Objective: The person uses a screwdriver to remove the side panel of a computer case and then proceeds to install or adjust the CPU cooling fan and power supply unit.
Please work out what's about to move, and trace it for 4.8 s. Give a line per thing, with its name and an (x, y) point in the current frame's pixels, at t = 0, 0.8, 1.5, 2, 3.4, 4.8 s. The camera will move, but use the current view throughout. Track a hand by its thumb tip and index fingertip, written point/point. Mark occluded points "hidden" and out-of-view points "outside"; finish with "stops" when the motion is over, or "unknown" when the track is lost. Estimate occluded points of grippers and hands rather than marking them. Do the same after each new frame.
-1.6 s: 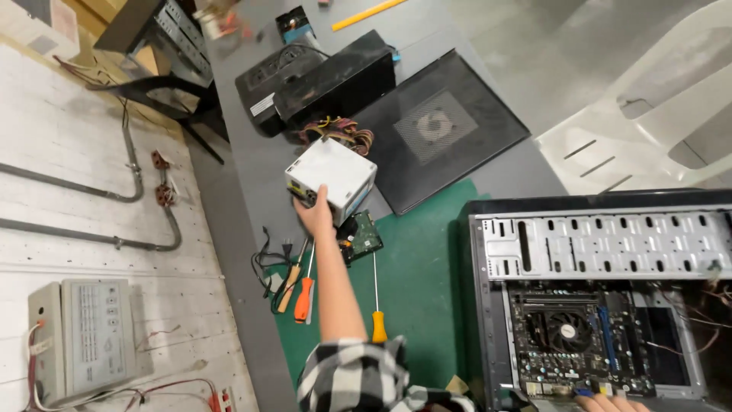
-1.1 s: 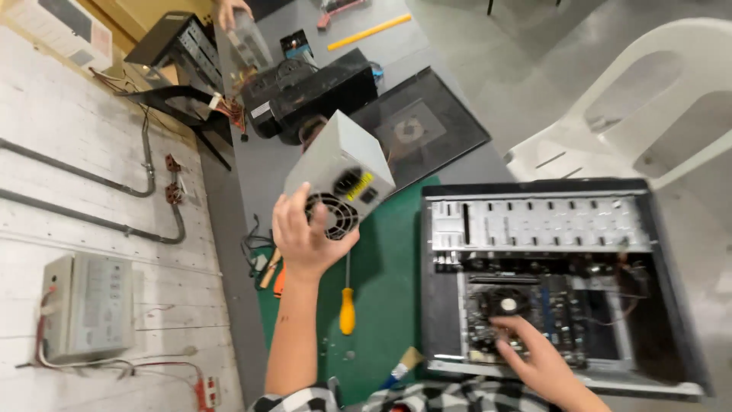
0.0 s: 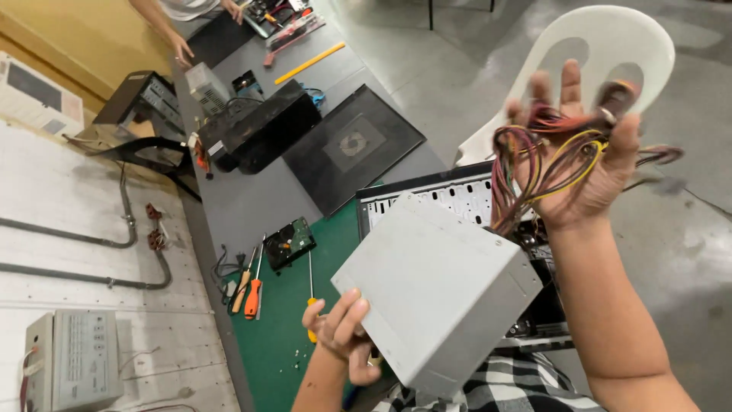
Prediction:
grey power supply unit with cables: (435, 292) (420, 261) (420, 273) (433, 282) (404, 310) (407, 298)
left hand: (380, 346)/(370, 357) (428, 309)/(360, 284) (434, 324)/(395, 294) (446, 327)/(409, 305) (401, 334)/(399, 328) (399, 343)/(413, 330)
right hand: (623, 120)/(572, 70) (467, 206)/(465, 205) (447, 261)/(458, 245) (461, 273)/(482, 256) (416, 288)/(435, 271) (408, 267)/(426, 257)

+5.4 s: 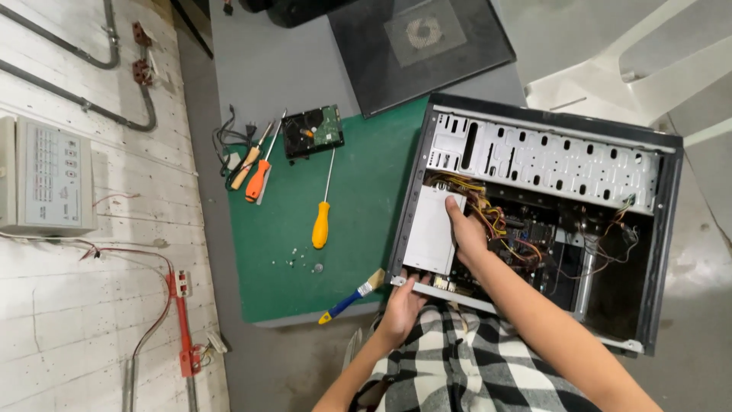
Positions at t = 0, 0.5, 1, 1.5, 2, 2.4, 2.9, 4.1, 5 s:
grey power supply unit with cables: (432, 231) (430, 224) (428, 227) (422, 237) (411, 246) (413, 252) (422, 247) (429, 237) (441, 246)
open black computer case: (535, 220) (535, 220) (535, 220) (535, 220) (535, 220) (535, 220) (535, 220) (530, 193) (535, 241)
left hand: (412, 277)/(412, 260) (413, 279)/(417, 269) (407, 288)/(405, 268) (395, 274)/(403, 267) (386, 297)/(390, 284) (385, 290)/(393, 278) (403, 276)/(386, 243) (458, 298)/(445, 247) (472, 224)/(439, 217)
right hand: (450, 196)/(463, 203) (445, 194)/(468, 202) (437, 198)/(468, 199) (435, 200)/(461, 189) (436, 199)/(451, 197) (429, 211)/(448, 202) (440, 223)/(451, 214) (595, 268)/(591, 258) (633, 256)/(618, 247)

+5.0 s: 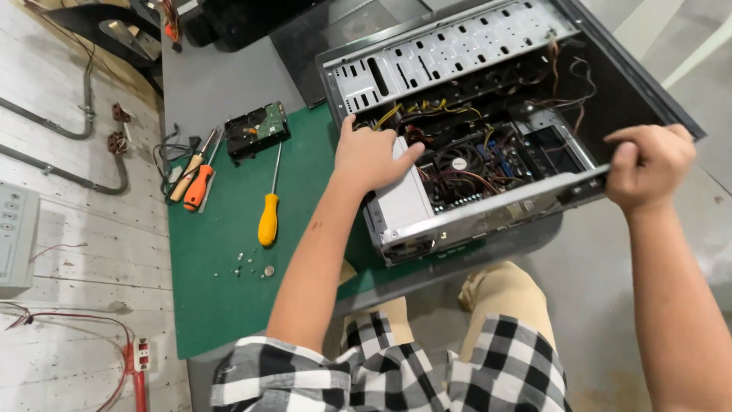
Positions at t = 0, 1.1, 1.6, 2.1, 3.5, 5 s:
grey power supply unit with cables: (400, 197) (399, 202) (407, 202) (395, 200) (384, 197) (376, 198)
open black computer case: (492, 126) (461, 163) stops
left hand: (421, 144)/(389, 159) (398, 139)/(386, 155) (401, 134)/(392, 141) (405, 143)/(392, 150) (403, 135)/(394, 137) (397, 151)/(388, 143)
right hand: (626, 141)/(607, 145) (401, 260)/(440, 248) (404, 256)/(451, 239) (433, 258)/(455, 248) (416, 295)/(406, 253) (420, 287)/(402, 255)

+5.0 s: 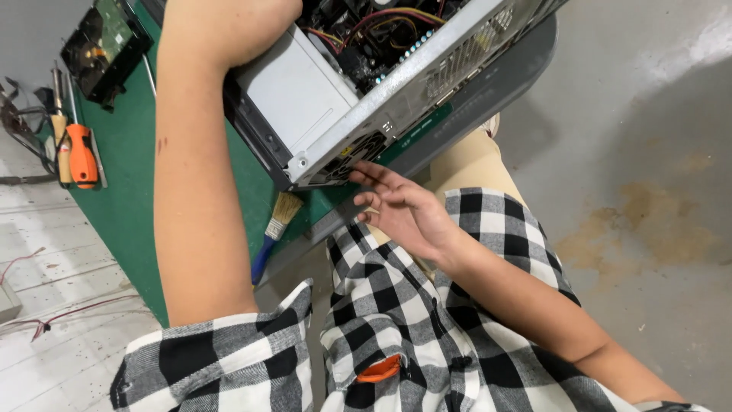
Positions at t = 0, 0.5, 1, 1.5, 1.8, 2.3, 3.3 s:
grey power supply unit with cables: (295, 97) (297, 67) (305, 78) (297, 66) (306, 69) (305, 64) (296, 74)
left hand: (289, 10)/outside outside outside (287, 16)/outside outside outside/(240, 7) (302, 30)/(286, 67)
right hand: (385, 202)/(355, 164) (367, 198)/(341, 146) (362, 200)/(361, 168) (368, 207)/(344, 147) (370, 201)/(361, 159) (390, 89)/(358, 59) outside/(289, 9)

